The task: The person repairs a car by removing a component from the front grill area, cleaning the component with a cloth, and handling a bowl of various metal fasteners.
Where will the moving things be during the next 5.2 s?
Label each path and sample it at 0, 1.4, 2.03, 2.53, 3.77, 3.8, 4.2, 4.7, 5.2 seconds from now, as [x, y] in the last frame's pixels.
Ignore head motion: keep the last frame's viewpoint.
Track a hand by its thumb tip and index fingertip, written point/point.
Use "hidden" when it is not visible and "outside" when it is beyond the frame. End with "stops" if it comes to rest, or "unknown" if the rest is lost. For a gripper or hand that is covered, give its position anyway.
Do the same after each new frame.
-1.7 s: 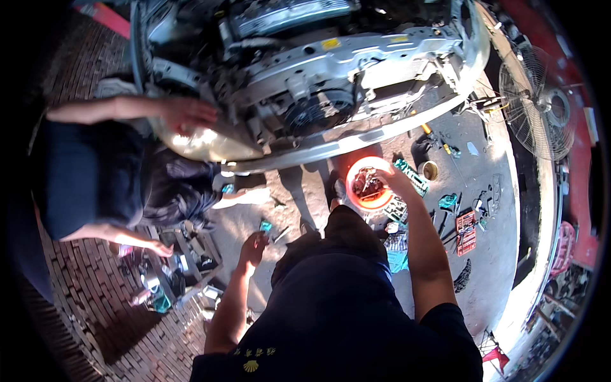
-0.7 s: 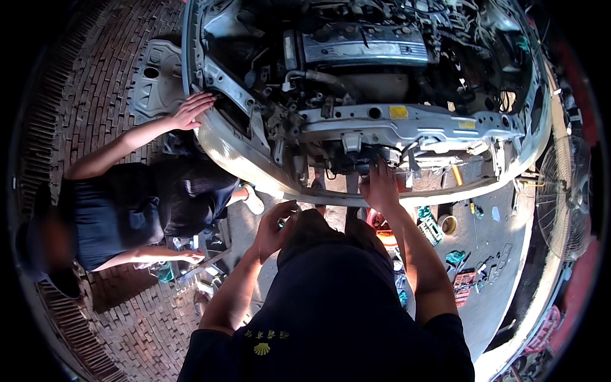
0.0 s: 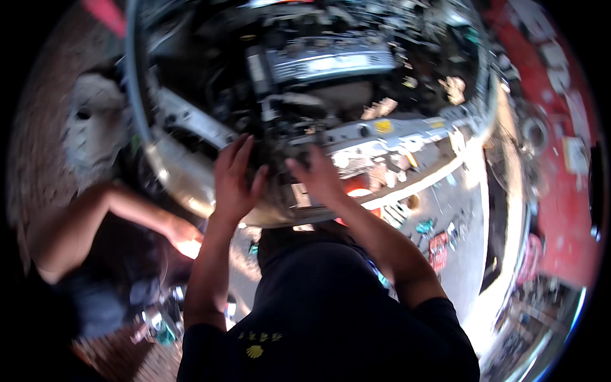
metal hood latch: [300, 156] [379, 171] [386, 170] [388, 169] [391, 170] [392, 170] [397, 176] [394, 172] [390, 168]
left hand: [262, 168]/[251, 139] [365, 193]/[367, 177] [390, 174]/[385, 172] [394, 174]/[389, 170] [401, 176]/[393, 166] [401, 175]/[394, 166] [393, 167]/[398, 168] [397, 168]/[397, 164] [396, 167]/[386, 161]
right hand: [289, 164]/[305, 150] [406, 147]/[397, 147] [406, 152]/[396, 149] [406, 158]/[407, 149] [408, 162]/[409, 154] [409, 162]/[410, 154] [413, 163]/[413, 156] [412, 169]/[410, 158] [410, 167]/[409, 160]

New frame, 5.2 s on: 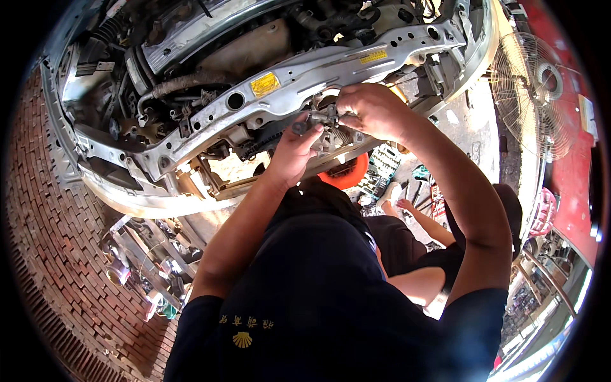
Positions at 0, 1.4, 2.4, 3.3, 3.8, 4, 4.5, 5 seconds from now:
metal hood latch: [325, 124] [323, 129] [329, 121] [341, 127] [348, 139] stops
left hand: [321, 126]/[317, 115] [316, 136]/[316, 125] [321, 130]/[328, 121] [333, 143]/[335, 131] [332, 129]/[322, 131] [340, 120]/[340, 112] [343, 117]/[345, 119] [343, 119]/[344, 125]
right hand: [346, 122]/[344, 112] [353, 109]/[336, 93] [354, 103]/[345, 94] [339, 129]/[347, 123] [343, 133]/[357, 124] [342, 130]/[356, 121] [357, 113]/[349, 110] [351, 114]/[344, 113]

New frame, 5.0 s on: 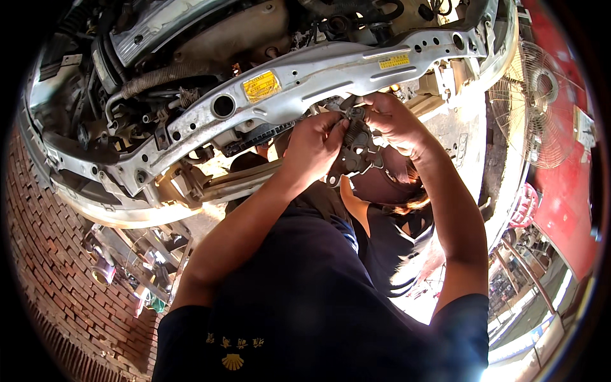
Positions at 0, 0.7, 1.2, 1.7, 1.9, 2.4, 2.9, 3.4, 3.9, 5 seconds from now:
metal hood latch: [353, 143] [344, 141] [328, 123] [325, 117] [326, 118] [330, 121] [335, 117] [322, 110] [319, 102] [315, 99]
left hand: [346, 123]/[346, 129] [328, 123]/[332, 118] [297, 147]/[309, 147] [291, 127]/[306, 125] [300, 129]/[310, 128] [307, 140]/[313, 129] [321, 140]/[322, 127] [288, 125]/[299, 120] [280, 109]/[280, 107] [299, 98]/[285, 98]
right hand: [356, 118]/[347, 114] [367, 120]/[356, 124] [356, 118]/[350, 128] [354, 115]/[344, 124] [361, 117]/[352, 127] [358, 116]/[347, 115] [357, 110]/[348, 105] [366, 117]/[346, 109] [353, 117]/[344, 93] [351, 108]/[342, 92]

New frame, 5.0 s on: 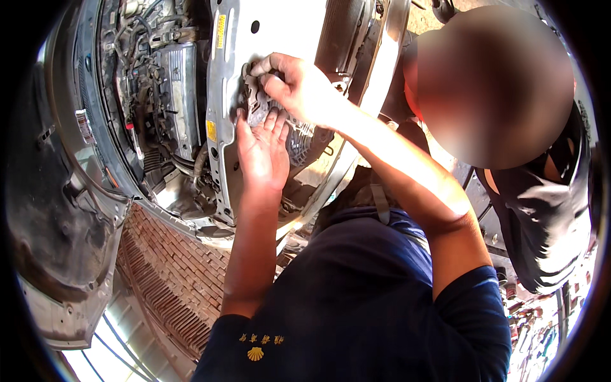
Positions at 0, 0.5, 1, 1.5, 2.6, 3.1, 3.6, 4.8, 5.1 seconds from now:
left hand: [233, 115]/[271, 106] [245, 117]/[273, 95] [235, 118]/[269, 94] [238, 110]/[276, 99] [248, 125]/[212, 95] stops
right hand: [268, 78]/[258, 75] [276, 78]/[268, 77] [269, 88]/[271, 76] [267, 107]/[261, 67] [269, 92]/[279, 89] [261, 74]/[277, 89] [258, 77]/[277, 88] [241, 122]/[274, 71] [241, 119]/[273, 66]

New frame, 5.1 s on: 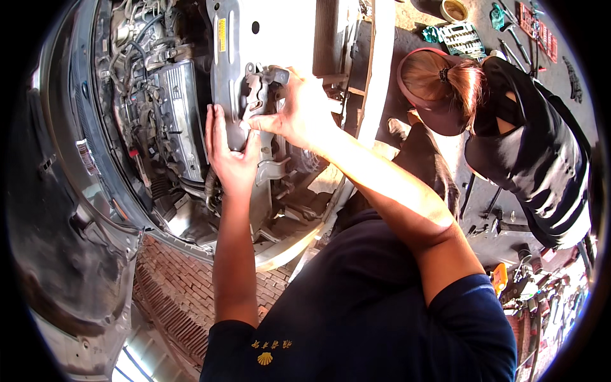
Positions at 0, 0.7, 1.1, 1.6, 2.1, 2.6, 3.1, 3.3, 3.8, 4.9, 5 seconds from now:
metal hood latch: [256, 95] [258, 89] [256, 91] [258, 91] [249, 93] [264, 79] [254, 84] [255, 82] [253, 86] [243, 88] [243, 87]
left hand: [253, 131]/[218, 106] [256, 125]/[219, 102] [255, 123]/[220, 100] [252, 123]/[220, 101] [246, 127]/[211, 105] [256, 114]/[222, 92] [249, 115]/[217, 95] [251, 116]/[220, 94] [247, 122]/[216, 101] [242, 129]/[211, 106] [243, 127]/[212, 105]
right hand: [251, 123]/[276, 67] [249, 116]/[280, 77] [354, 192]/[362, 172] outside/[385, 379] outside outside outside [425, 325]/[432, 317] [438, 172]/[442, 176] [441, 136]/[444, 142] [441, 138]/[444, 144]

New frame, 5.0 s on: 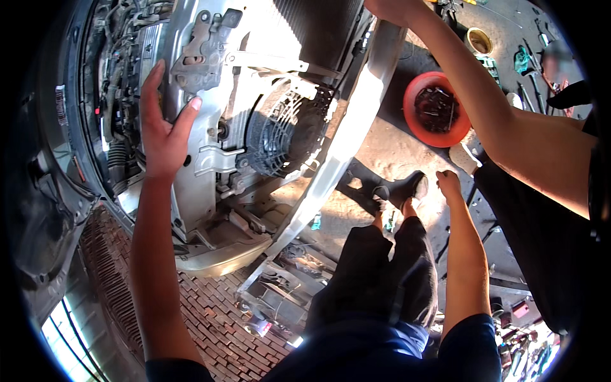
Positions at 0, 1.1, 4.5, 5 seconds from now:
red plastic bowl of fasteners: [437, 109] [437, 109] [425, 127] [437, 139]
left hand: [191, 102]/[162, 68] [181, 88]/[155, 61] unknown
right hand: [435, 172]/[436, 179] [421, 185]/[422, 189] [426, 156]/[428, 153] [433, 171]/[433, 166]

